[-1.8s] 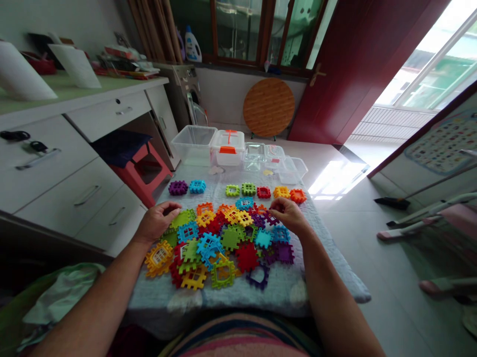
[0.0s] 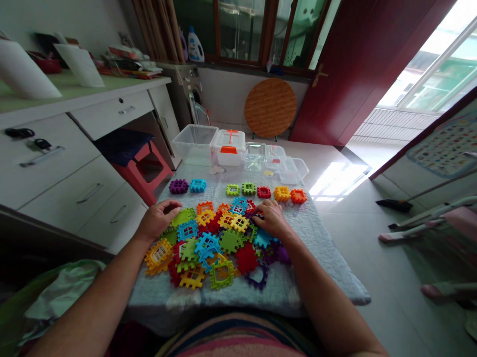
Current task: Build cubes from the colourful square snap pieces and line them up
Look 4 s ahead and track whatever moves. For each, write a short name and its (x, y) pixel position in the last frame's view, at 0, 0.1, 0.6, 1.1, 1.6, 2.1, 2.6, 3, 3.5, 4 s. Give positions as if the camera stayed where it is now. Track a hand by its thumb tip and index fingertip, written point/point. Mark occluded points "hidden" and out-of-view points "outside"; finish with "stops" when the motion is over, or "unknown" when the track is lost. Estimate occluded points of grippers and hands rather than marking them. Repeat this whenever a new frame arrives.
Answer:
purple square snap piece: hidden hidden hidden (279, 206) (277, 215) (275, 216) (273, 213) (265, 211) stops
left hand: (181, 209)/(181, 207) (181, 209)/(181, 208) (182, 209)/(181, 208) (182, 209)/(181, 207) (182, 209)/(181, 207) (182, 209)/(181, 207) (182, 210)/(181, 207) (183, 209)/(182, 208) (185, 205)/(181, 202) (243, 218)/(247, 206)
right hand: (254, 218)/(254, 215) (254, 218)/(253, 216) (254, 214)/(253, 215) (282, 205)/(284, 207) (273, 222)/(278, 212) (268, 222)/(274, 210) (269, 219)/(273, 208) (262, 218)/(263, 200) (265, 218)/(265, 200) (265, 218)/(265, 196)

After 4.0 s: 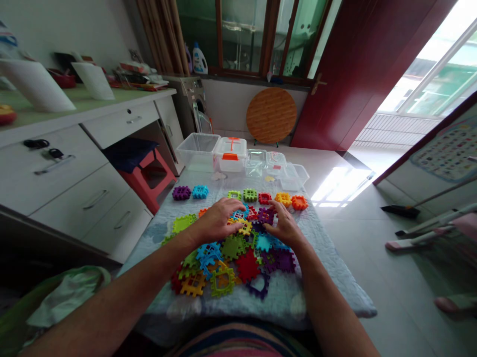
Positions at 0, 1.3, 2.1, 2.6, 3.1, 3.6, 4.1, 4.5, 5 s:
purple square snap piece: (265, 215) (177, 184) (183, 189) stops
left hand: (244, 225)/(248, 213) (178, 194)/(181, 182) (177, 199)/(186, 190) (180, 198)/(186, 173) (200, 201)/(211, 189) (201, 202)/(208, 194) (200, 201)/(212, 187) (181, 220)/(191, 214) (183, 221)/(184, 221)
right hand: (267, 224)/(267, 203) (275, 218)/(273, 206) (274, 220)/(271, 212) (273, 220)/(270, 213) (272, 221)/(269, 214) stops

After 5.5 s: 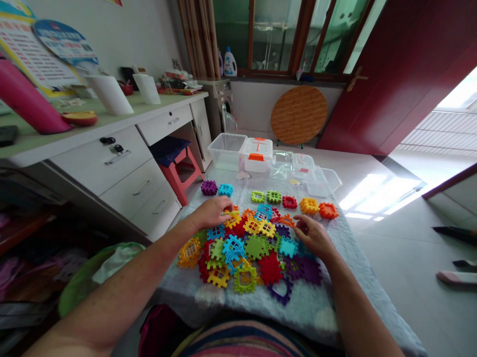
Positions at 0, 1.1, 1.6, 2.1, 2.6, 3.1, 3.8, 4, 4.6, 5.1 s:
blue snap piece with window: (265, 211) (265, 211) (265, 211) (265, 211) (265, 211) (265, 211) (265, 211) (265, 211) (272, 213) (285, 210)
left hand: (229, 215)/(230, 213) (247, 199)/(255, 189) (253, 200)/(262, 192) (255, 200)/(263, 188) (231, 251)/(237, 226) (246, 303)/(257, 266) (238, 272)/(247, 248) (235, 274)/(244, 246) (230, 232)/(233, 222) (259, 224)/(262, 217)
right hand: (295, 227)/(292, 221) (295, 227)/(293, 221) (296, 227)/(293, 220) (296, 227)/(293, 220) (294, 228)/(291, 222) (293, 228)/(291, 221) (293, 226)/(290, 219) (283, 219)/(279, 214) (275, 220)/(271, 210) (288, 210)/(290, 212)

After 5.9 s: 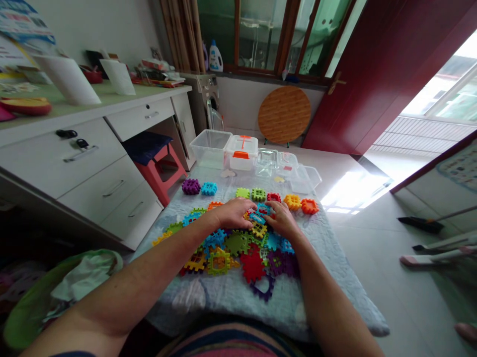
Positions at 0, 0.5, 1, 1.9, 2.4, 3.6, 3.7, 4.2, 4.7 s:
blue snap piece with window: (262, 211) (259, 216) (258, 220) (257, 217) (257, 215) (260, 216) (261, 216) (243, 195) (210, 186)
left hand: (251, 226)/(258, 213) (249, 222)/(258, 201) (251, 226)/(262, 209) (251, 224)/(265, 209) (253, 224)/(267, 207) (260, 225)/(259, 212) (260, 226)/(259, 212) (242, 203)/(244, 190) (207, 193)/(212, 183)
right hand: (266, 217)/(263, 206) (271, 215)/(266, 205) (267, 222)/(262, 217) (263, 225)/(257, 205) (262, 223)/(258, 205) (287, 223)/(279, 217) (289, 223)/(282, 219) (290, 220)/(286, 217) (289, 220)/(286, 217)

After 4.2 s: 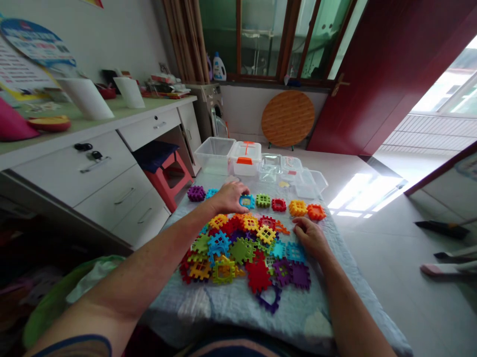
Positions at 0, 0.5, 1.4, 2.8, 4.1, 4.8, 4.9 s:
blue snap piece with window: (247, 201) (215, 192) stops
yellow snap piece with window: (266, 235) (266, 235) (266, 235) (282, 225) stops
left hand: (247, 210)/(248, 197) (211, 200)/(217, 189) (200, 230)/(200, 212) (205, 211)/(203, 209) stops
right hand: (296, 227)/(292, 223) (295, 227)/(292, 223) (294, 228)/(292, 224) (284, 232)/(283, 219) (290, 222)/(287, 221) (281, 233)/(282, 218) (282, 234)/(281, 218)

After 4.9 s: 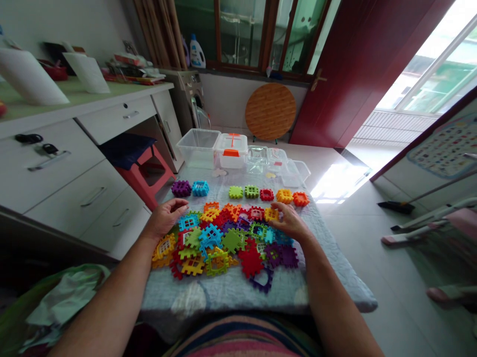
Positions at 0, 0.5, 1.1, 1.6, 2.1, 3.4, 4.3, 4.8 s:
yellow snap piece with window: (271, 214) (278, 207) (286, 194) stops
red snap piece with window: (256, 213) (256, 213) (256, 213) (256, 213) (265, 208) hidden (267, 214) (268, 214)
right hand: (271, 221)/(270, 207) (279, 214)/(276, 198) (291, 200)/(283, 184) (265, 217)/(262, 211) (270, 205)/(265, 203) (249, 218)/(250, 219) (274, 215)/(273, 215) (271, 220)/(266, 205)

